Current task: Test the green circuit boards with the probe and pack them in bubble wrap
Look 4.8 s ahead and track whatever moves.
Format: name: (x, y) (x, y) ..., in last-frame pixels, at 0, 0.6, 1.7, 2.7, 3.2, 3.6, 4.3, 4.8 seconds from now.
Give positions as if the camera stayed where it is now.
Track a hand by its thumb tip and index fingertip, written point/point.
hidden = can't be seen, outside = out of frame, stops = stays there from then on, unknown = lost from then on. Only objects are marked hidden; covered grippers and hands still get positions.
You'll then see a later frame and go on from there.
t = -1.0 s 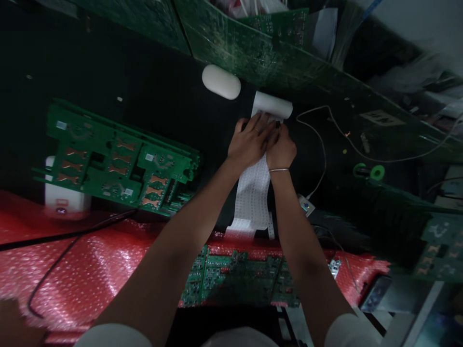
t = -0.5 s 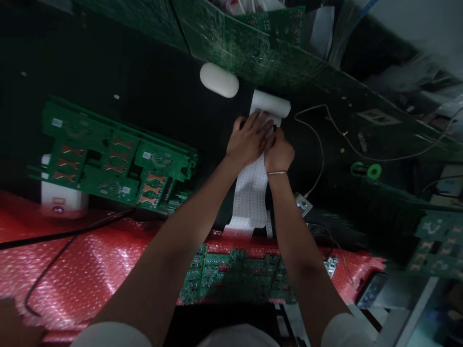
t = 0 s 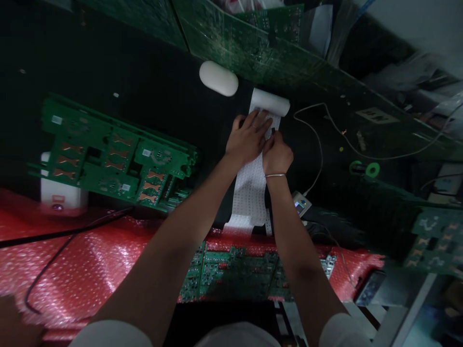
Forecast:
small thin metal blade tool: (273, 133) (271, 140) (269, 147) (267, 160) (265, 166) (265, 172) (263, 180) (262, 187)
left hand: (265, 136)/(273, 122) (266, 137)/(275, 120) (266, 138)/(276, 120) (264, 137)/(276, 121) (266, 138)/(276, 120) (266, 139)/(276, 121) (266, 140)/(278, 120) (277, 150)/(275, 128)
right hand: (272, 139)/(274, 134) (270, 145)/(272, 141) (268, 154)/(270, 150) (266, 166)/(268, 162) (265, 173)/(267, 169) (264, 179)/(266, 174) (263, 188)/(265, 182) (262, 194)/(263, 188)

